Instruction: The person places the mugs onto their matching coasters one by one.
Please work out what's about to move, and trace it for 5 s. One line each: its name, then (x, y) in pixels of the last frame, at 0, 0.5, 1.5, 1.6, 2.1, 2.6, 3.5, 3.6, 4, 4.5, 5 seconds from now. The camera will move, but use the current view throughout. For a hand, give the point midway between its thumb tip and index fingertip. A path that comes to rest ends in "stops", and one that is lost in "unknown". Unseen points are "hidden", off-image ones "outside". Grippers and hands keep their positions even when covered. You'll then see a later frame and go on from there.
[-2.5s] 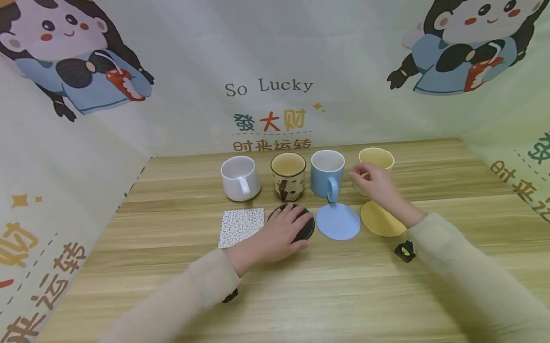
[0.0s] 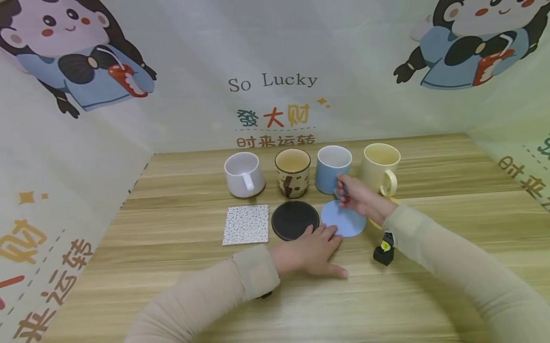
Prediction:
blue mug: (333, 170) (337, 163) (349, 185) (350, 186) (349, 194) (347, 200) stops
right hand: (328, 181) (337, 177) (355, 195) (357, 197) (357, 204) (356, 209) (355, 214) (354, 214) (351, 216) (362, 200) (380, 179)

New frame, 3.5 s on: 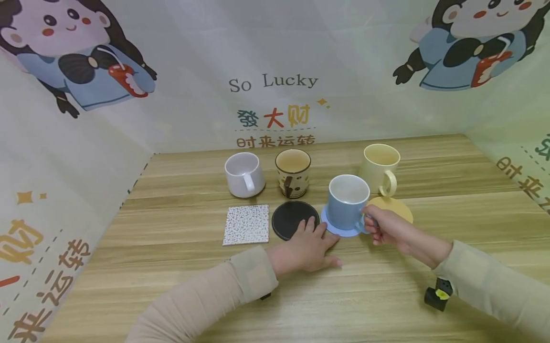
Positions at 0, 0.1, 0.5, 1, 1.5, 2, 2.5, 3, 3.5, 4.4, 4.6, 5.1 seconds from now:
right hand: (355, 214) (354, 214) (351, 216) (362, 200) (380, 179) (374, 179) (372, 183) (372, 182) (372, 182) (373, 179) stops

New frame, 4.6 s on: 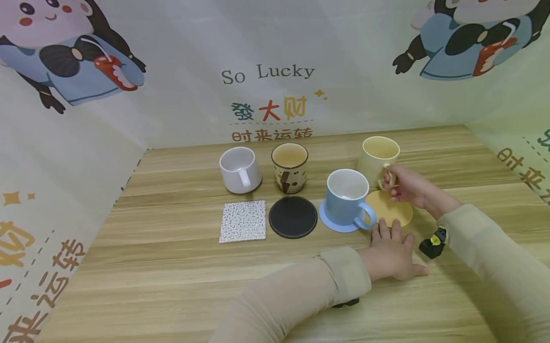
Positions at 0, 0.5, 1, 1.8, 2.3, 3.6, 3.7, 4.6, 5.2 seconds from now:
pale yellow mug: (378, 160) (379, 161) (378, 165) (390, 174) (395, 181) (397, 189) stops
right hand: (373, 173) (375, 172) (378, 175) (393, 184) (399, 190) (403, 200) (403, 200) (399, 208) (408, 201)

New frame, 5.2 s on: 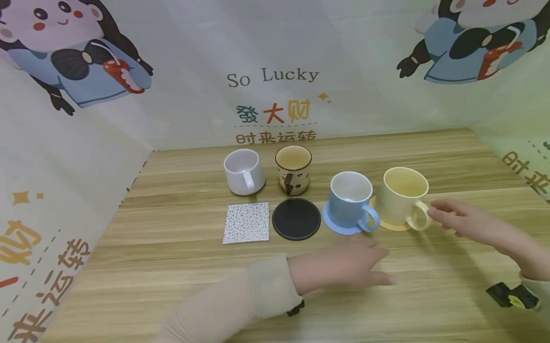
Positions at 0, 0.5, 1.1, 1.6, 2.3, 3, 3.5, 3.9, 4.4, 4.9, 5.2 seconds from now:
beige mug with brown spots: (294, 170) (294, 170) (294, 170) (294, 170) (294, 169) (294, 169) (294, 169) (292, 168) (290, 170) (289, 182) (287, 185)
left hand: (378, 258) (326, 227) (279, 179) (280, 178) (286, 182) (288, 181) (289, 180) (283, 174) (282, 176) (279, 186) (276, 190)
right hand: (412, 204) (401, 200) (345, 222) (308, 233) (298, 240) stops

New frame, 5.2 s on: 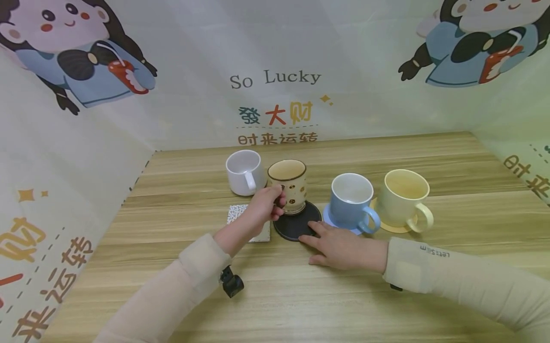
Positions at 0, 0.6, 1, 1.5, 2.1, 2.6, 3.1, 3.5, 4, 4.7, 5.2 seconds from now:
beige mug with brown spots: (288, 186) (290, 191) (292, 193) (295, 197) (298, 199) stops
left hand: (277, 190) (278, 196) (281, 200) (284, 206) (289, 212) (290, 216) (269, 203) (237, 186) (248, 182) (250, 180) (245, 178)
right hand: (297, 243) (297, 243) (297, 242) (297, 242) (296, 242) (297, 242) (294, 248) (277, 264) (256, 263) (249, 250) (250, 249)

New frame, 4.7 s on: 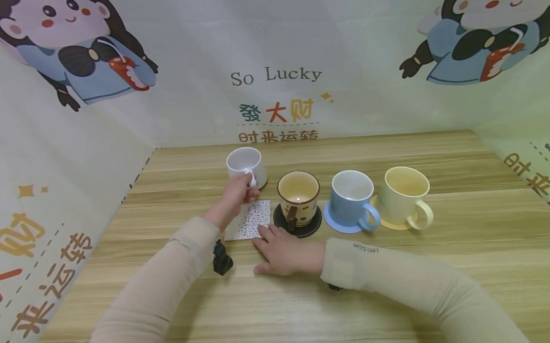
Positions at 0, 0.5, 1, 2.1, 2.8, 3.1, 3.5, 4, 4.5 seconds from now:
white mug: (247, 169) (245, 170) (243, 170) (242, 177) (241, 189) (243, 193) (241, 199) (242, 202) (242, 204)
left hand: (250, 177) (246, 175) (240, 175) (232, 183) (229, 196) (229, 202) (227, 206) (229, 209) (230, 214)

